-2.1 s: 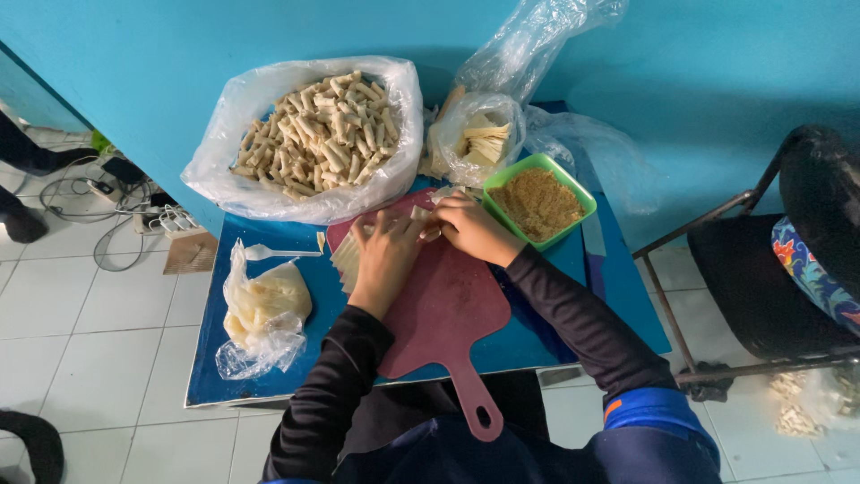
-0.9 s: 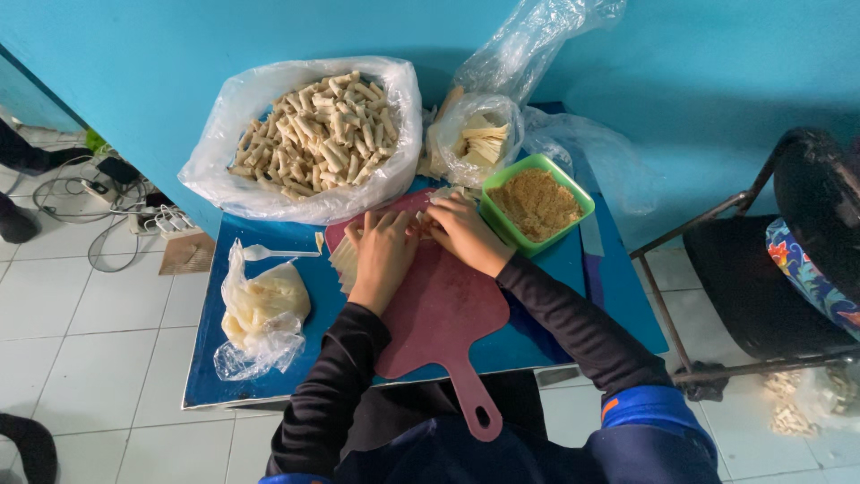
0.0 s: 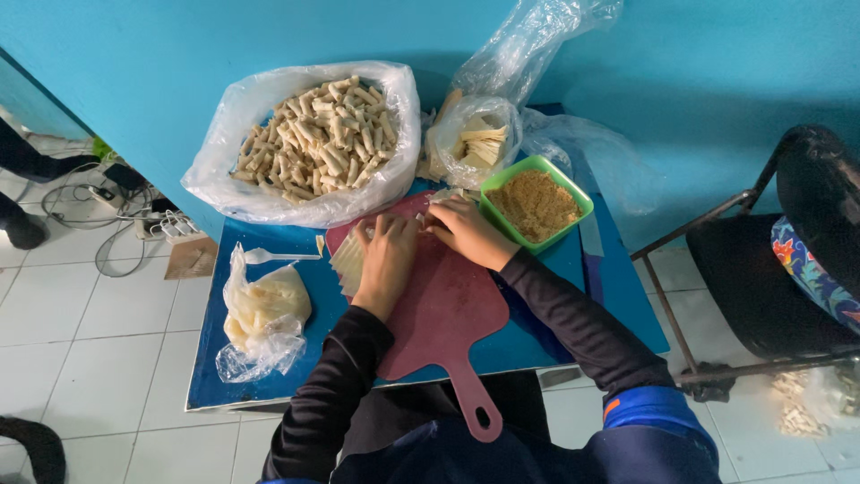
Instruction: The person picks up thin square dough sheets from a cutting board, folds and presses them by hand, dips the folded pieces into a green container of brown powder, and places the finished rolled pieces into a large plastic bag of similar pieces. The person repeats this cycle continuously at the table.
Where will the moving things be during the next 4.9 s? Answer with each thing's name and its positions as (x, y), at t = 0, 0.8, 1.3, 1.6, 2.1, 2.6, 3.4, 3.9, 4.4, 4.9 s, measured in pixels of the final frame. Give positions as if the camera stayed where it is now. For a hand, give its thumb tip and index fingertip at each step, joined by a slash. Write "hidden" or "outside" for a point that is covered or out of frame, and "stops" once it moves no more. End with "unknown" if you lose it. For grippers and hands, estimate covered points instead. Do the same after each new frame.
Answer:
left hand: (416, 229)/(420, 217) (413, 221)/(417, 207) (409, 221)/(413, 197) (383, 235)/(385, 207) (363, 305)/(362, 272) (367, 297)/(360, 273) (354, 300)/(354, 288) (363, 288)/(354, 292) (382, 290)/(354, 289) (368, 283)/(351, 285)
right hand: (424, 229)/(425, 218) (423, 222)/(426, 214) (434, 226)/(415, 204) (430, 211)/(412, 199) (416, 220)/(428, 215) (518, 170)/(516, 170) (533, 214)/(537, 210) (418, 238)/(421, 235) (389, 276)/(383, 267) (385, 276)/(383, 268)

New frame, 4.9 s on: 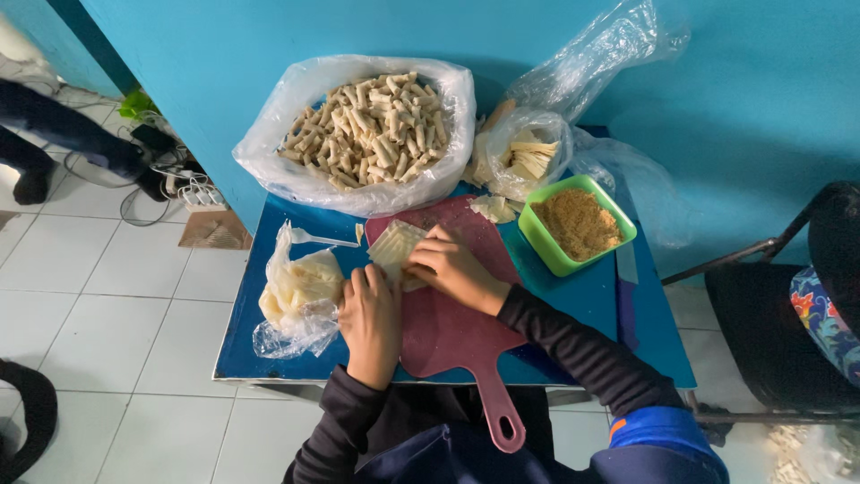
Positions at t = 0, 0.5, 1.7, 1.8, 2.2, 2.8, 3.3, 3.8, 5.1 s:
left hand: (394, 278)/(378, 278) (389, 279)/(379, 279) (406, 272)/(402, 269) (404, 279)/(403, 272) (404, 283)/(399, 265) (402, 290)/(402, 283) (394, 272)/(391, 268) (400, 269)/(395, 268) (403, 270)/(400, 266)
right hand: (412, 274)/(411, 266) (416, 265)/(418, 258) (433, 268)/(439, 258) (430, 267)/(434, 256) (420, 272)/(415, 260) (430, 279)/(419, 272) (417, 278)/(414, 267) (418, 268)/(419, 261) (425, 270)/(418, 258)

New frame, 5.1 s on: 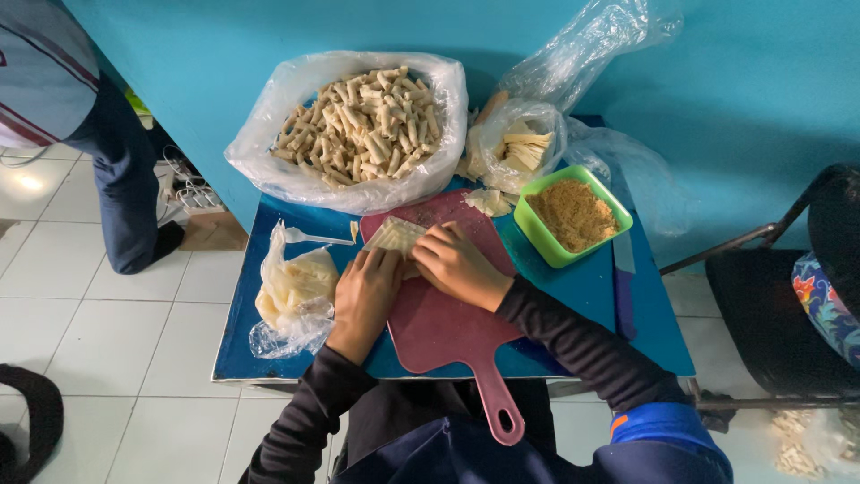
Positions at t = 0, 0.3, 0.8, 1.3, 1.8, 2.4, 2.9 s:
thin dough sheet rolled with filling: (403, 250) (402, 246) (398, 241) (393, 228) (403, 215) hidden hidden
left hand: (400, 266)/(397, 262) (394, 270)/(396, 257) (390, 275)/(391, 247) (393, 270)/(391, 235) (386, 264)/(398, 221) (390, 274)/(399, 238) (400, 278)/(408, 257)
right hand: (422, 266)/(415, 254) (421, 260)/(413, 249) (417, 253)/(410, 243) (420, 252)/(402, 232) (419, 227)/(415, 215) (474, 133)/(480, 101) (562, 221)/(547, 209)

